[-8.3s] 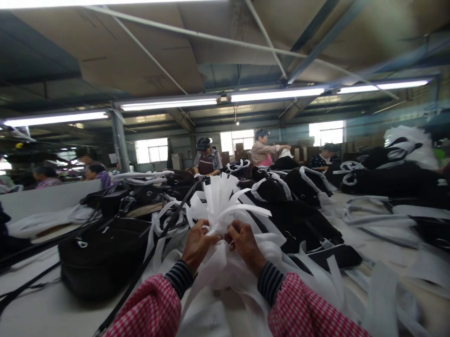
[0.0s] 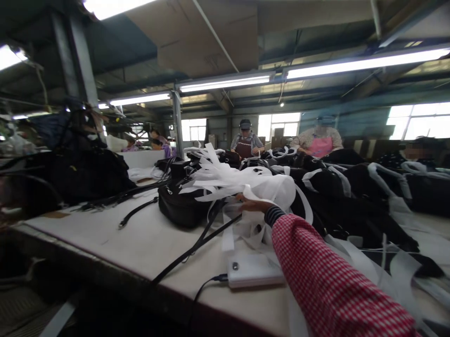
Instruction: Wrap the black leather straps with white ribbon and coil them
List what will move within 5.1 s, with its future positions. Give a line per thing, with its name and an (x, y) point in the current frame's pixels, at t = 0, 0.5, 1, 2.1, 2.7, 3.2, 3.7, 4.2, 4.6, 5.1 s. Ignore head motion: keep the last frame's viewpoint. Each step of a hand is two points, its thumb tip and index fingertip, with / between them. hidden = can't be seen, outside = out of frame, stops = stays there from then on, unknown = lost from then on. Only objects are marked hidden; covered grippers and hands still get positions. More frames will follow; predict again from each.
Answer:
black leather strap: hidden (176, 260) outside (125, 308) (122, 329) outside outside (169, 304) (171, 308) (213, 232)
right hand: (235, 205)/(235, 201) (197, 231)/(204, 236) outside outside/(104, 313) outside unknown

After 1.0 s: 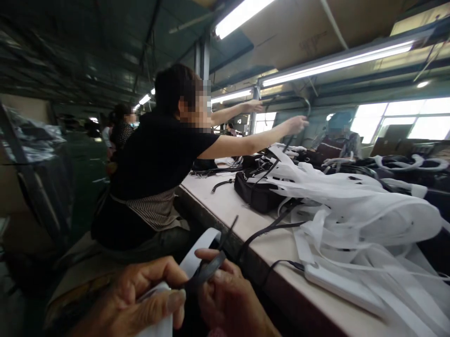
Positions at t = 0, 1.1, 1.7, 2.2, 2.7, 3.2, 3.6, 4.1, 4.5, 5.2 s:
black leather strap: (210, 268) (239, 239) (243, 249) (241, 294) (247, 270) (263, 256) (262, 260) (322, 218) (324, 186) (331, 193)
single white ribbon: (193, 257) (177, 274) (216, 261) (194, 270) (198, 312) (243, 275) (253, 277) (248, 302) (251, 318) (260, 316)
left hand: (188, 286)/(178, 307) outside/(197, 332) (220, 227)/(221, 231) (161, 208)/(159, 209) (158, 293)/(161, 290) (252, 288)/(243, 302) (263, 290)/(248, 300) (252, 315)/(246, 327) (252, 330)/outside (271, 329)/(272, 329)
right hand: (216, 272)/(197, 257) (237, 244)/(235, 233) (219, 275)/(221, 274) outside (251, 313)/(257, 311) (246, 275)/(246, 288) (246, 277)/(256, 289) (314, 193)/(291, 207) (313, 163)/(292, 182) (321, 170)/(301, 188)

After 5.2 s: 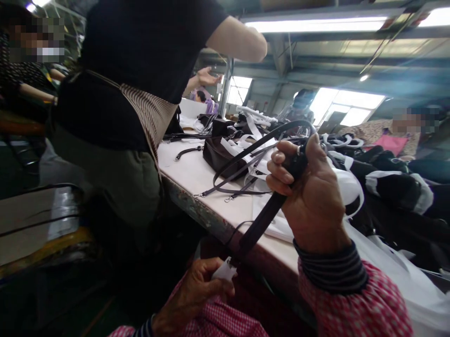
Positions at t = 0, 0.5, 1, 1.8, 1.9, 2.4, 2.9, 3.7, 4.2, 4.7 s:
black leather strap: (297, 161) (303, 177) (286, 189) (278, 183) (284, 172) (279, 174) (283, 183) (277, 194) (268, 192) (279, 203)
single white ribbon: (224, 273) (236, 269) (235, 266) (228, 233) (234, 221) (249, 200) (255, 226) (255, 221) (248, 213) (255, 231)
left hand: (233, 283)/(233, 280) (248, 287)/(247, 277) (248, 279)/(247, 272) (250, 240)/(241, 248) (256, 228)/(242, 237) (284, 210)/(272, 208) (283, 236)/(283, 215) (281, 240)/(265, 242) (278, 218)/(256, 223) (285, 229)/(271, 237)
right hand: (316, 125)/(287, 148) (329, 140)/(290, 162) (301, 164)/(273, 176) (262, 188)/(259, 185) (266, 178)/(264, 175) (277, 155)/(263, 178) (273, 181)/(269, 190) (277, 188)/(268, 197) (272, 179)/(271, 196) (291, 186)/(279, 197)

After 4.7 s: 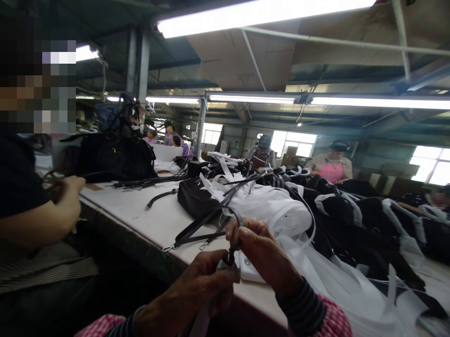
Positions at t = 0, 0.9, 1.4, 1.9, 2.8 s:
black leather strap: (234, 245) (242, 253) (243, 254) (241, 253) (233, 257)
single white ribbon: (218, 279) (213, 286) (213, 297) (215, 284) (218, 277)
left hand: (241, 270)/(234, 282) (228, 264)/(232, 272) (224, 262)/(224, 280) (223, 260)/(220, 277) (233, 273)/(234, 269)
right hand: (239, 229)/(232, 240) (242, 245)/(243, 247) (241, 246)/(239, 247) (241, 243)/(240, 245) (231, 248)/(235, 246)

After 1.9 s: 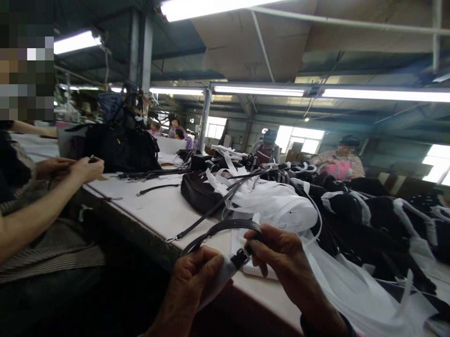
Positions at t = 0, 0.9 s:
black leather strap: (246, 249) (238, 253)
left hand: (227, 255)/(224, 272) (238, 269)/(238, 264)
right hand: (247, 239)/(245, 240) (237, 243)/(240, 241)

